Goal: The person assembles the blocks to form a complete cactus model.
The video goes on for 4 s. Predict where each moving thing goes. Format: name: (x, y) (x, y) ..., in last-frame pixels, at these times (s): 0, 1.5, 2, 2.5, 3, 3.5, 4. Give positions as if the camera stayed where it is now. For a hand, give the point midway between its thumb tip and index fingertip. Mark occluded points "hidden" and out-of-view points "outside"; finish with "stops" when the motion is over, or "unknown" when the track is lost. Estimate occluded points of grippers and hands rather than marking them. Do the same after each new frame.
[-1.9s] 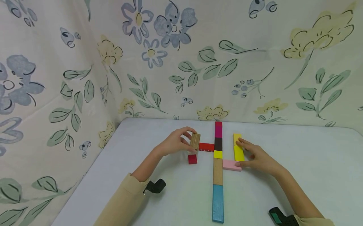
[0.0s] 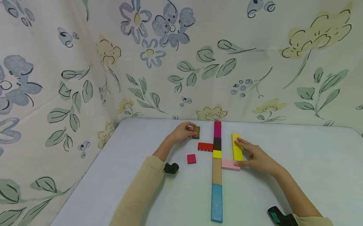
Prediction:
left hand: (196, 130) (197, 134) (198, 135) (202, 143) (203, 149) stops

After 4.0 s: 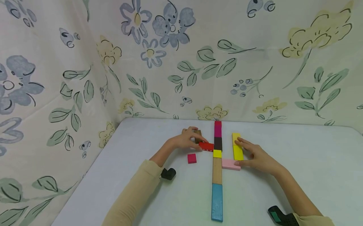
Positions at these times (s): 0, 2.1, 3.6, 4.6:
small magenta square block: (192, 158) (192, 158) (193, 161) (196, 136)
left hand: (204, 147) (199, 133) (192, 162) (196, 137)

